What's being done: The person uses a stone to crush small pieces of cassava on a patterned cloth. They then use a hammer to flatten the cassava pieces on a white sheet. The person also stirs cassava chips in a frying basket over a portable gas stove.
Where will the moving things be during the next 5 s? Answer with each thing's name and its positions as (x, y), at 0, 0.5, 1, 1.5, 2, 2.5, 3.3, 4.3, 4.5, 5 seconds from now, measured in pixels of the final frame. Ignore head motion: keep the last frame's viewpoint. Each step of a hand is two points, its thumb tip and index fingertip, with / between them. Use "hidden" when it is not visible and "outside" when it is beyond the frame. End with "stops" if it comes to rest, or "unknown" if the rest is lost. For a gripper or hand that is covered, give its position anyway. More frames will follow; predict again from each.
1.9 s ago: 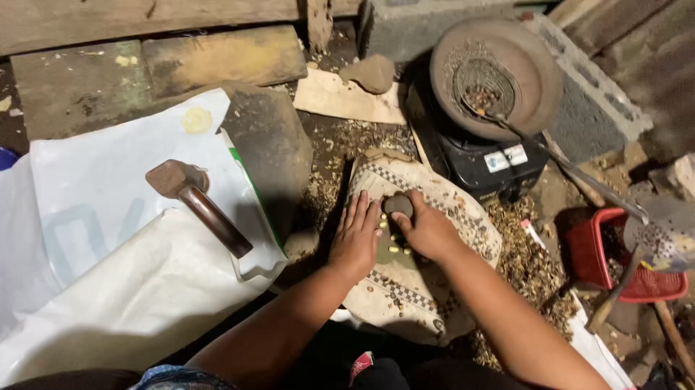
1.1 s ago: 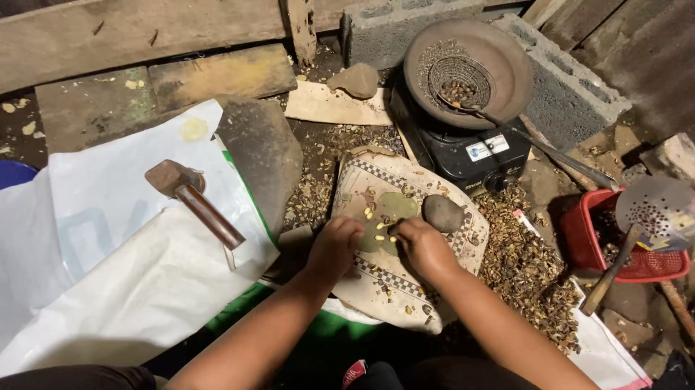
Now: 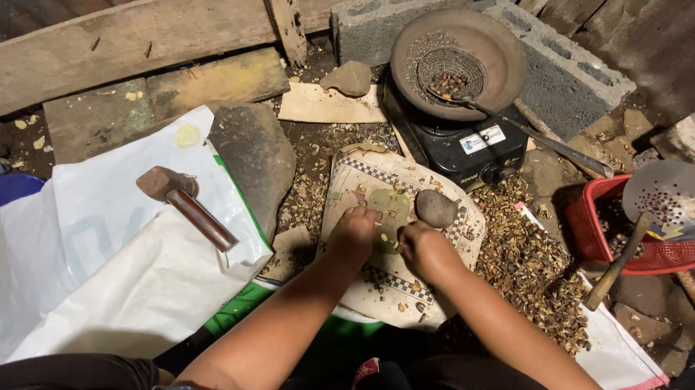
hammer with brown handle: (185, 203) (185, 203) (185, 203) (185, 203) (185, 203) (185, 203) (173, 95) (170, 111) (213, 159) (201, 146)
handful of pale yellow cassava pieces: (383, 232) (346, 217) (332, 220) (363, 234) (377, 221) (196, 186) hidden hidden hidden hidden
left hand: (375, 222)/(375, 222) (346, 215)/(350, 208) (330, 218)/(333, 211) (358, 207)/(373, 216) (380, 203)/(385, 216) (145, 165)/(169, 162) (189, 171)/(190, 164) (187, 161)/(185, 155) (168, 165)/(166, 164) (148, 174)/(143, 168)
right hand: (403, 249)/(406, 243) (386, 242)/(388, 232) (358, 217)/(355, 211) (372, 226)/(365, 222) (433, 195)/(436, 190) (252, 225)/(262, 219) (182, 121)/(185, 137) (168, 129)/(178, 125) (210, 168)/(235, 157) (196, 157)/(220, 152)

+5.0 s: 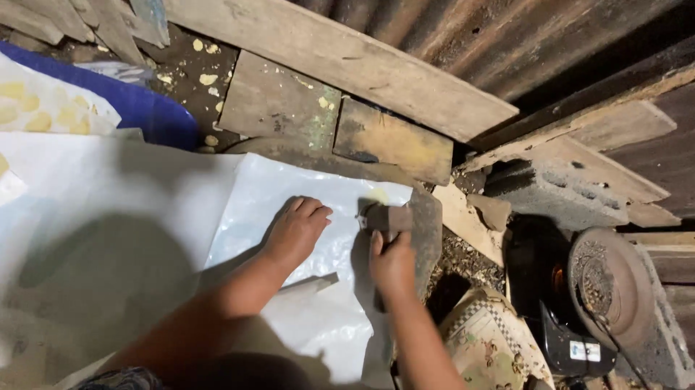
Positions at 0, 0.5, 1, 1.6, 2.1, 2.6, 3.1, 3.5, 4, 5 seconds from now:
hammer with brown handle: (388, 231) (397, 236) (370, 218) (369, 229) (372, 214) (383, 222) (371, 204) (371, 203) (432, 187) (363, 231)
left hand: (329, 220)/(329, 212) (339, 210)/(335, 213) (325, 210)/(332, 205) (325, 214)/(324, 201) (323, 225)/(323, 220) (333, 200)/(331, 198) (325, 201)/(323, 200) (321, 222)/(319, 214) (334, 201)/(335, 196) (308, 233)/(306, 203)
right hand: (375, 235)/(391, 241) (383, 242)/(397, 249) (363, 224)/(378, 228) (360, 231)/(377, 231) (362, 221)/(380, 223) (375, 230)/(393, 231) (361, 213)/(380, 214) (361, 212)/(377, 216) (410, 193)/(398, 215) (353, 241)/(372, 235)

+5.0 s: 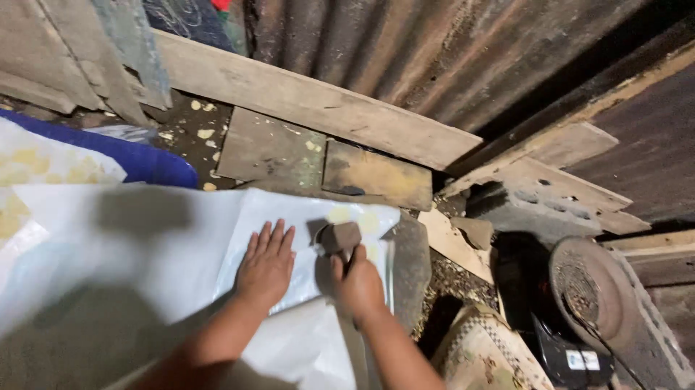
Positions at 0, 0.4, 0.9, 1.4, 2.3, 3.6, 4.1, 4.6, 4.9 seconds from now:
hammer with brown handle: (343, 248) (343, 306) stops
wire frying basket with long handle: (580, 292) (580, 292) outside (642, 375) (675, 360) (607, 350) (616, 356) stops
left hand: (293, 254)/(290, 227) (257, 279)/(264, 238) unknown
right hand: (334, 259)/(352, 253) (427, 362)/(428, 350) outside outside outside outside outside outside outside

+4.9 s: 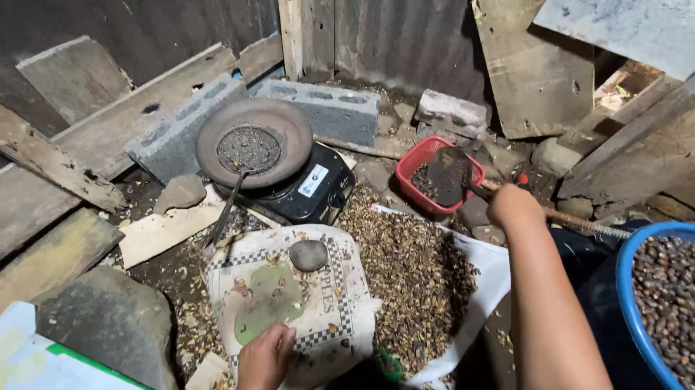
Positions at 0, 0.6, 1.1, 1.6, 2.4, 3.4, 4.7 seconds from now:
wire frying basket with long handle: (248, 151) (248, 151) (248, 151) (248, 151) (248, 151) (245, 152) (206, 125)
perforated metal skimmer: (448, 175) (453, 181) (437, 178) (431, 186) (420, 186) (422, 175) (254, 131)
left hand: (290, 334)/(283, 343) (322, 354)/(316, 347) (391, 386)/(404, 359) unknown
right hand: (504, 215)/(507, 212) (493, 225)/(498, 225) (480, 214)/(485, 215) (462, 222)/(466, 226) (479, 235)/(472, 239) (488, 235)/(478, 228) (323, 183)/(318, 164)

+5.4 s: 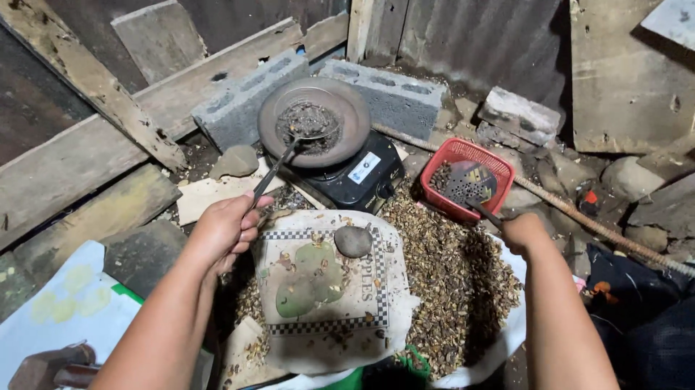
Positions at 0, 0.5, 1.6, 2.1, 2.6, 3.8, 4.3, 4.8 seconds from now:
wire frying basket with long handle: (308, 119) (307, 128) (290, 101) (280, 97) (285, 99) (295, 126) stops
perforated metal skimmer: (469, 183) (479, 182) (342, 105) (324, 118) (323, 121) (485, 156) stops
left hand: (249, 197)/(268, 204) (247, 197)/(267, 204) (231, 180)/(250, 191) (221, 180)/(243, 190) (224, 184)/(244, 194) (297, 286)/(292, 257) (335, 315)/(335, 299) (342, 336)/(334, 317)
right hand: (510, 229)/(509, 243) (540, 242)/(532, 239) (400, 164)/(396, 151) (379, 170)/(376, 160) (375, 181)/(370, 164) (306, 280)/(310, 249) (435, 288)/(436, 279) (409, 257)/(405, 251)

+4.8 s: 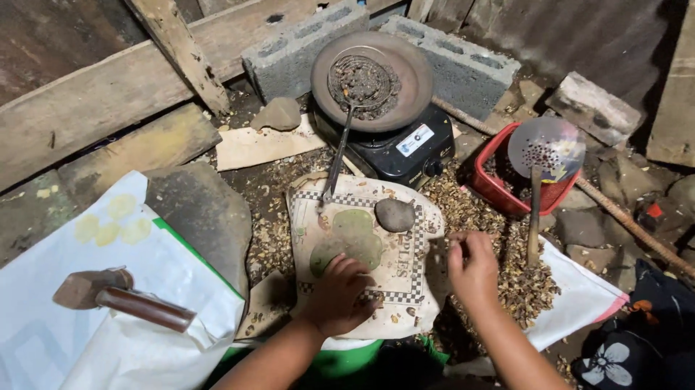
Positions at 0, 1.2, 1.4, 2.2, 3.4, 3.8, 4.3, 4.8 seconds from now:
round grey stone: (394, 214) (394, 214) (394, 214) (394, 214) (385, 204) (421, 240) (374, 241) (384, 239)
left hand: (376, 306)/(372, 286) (374, 305)/(368, 287) (373, 306)/(368, 288) (373, 265)/(380, 256) (354, 219)/(357, 224) (360, 242)/(362, 232) (356, 238)/(358, 231) (362, 240)/(359, 231)
right hand: (457, 243)/(454, 237) (435, 168)/(432, 158) (435, 169)/(431, 158) (382, 87)/(394, 84) (378, 226)/(379, 199) (416, 230)/(426, 220) (373, 251)/(374, 228) (376, 245)/(382, 225)

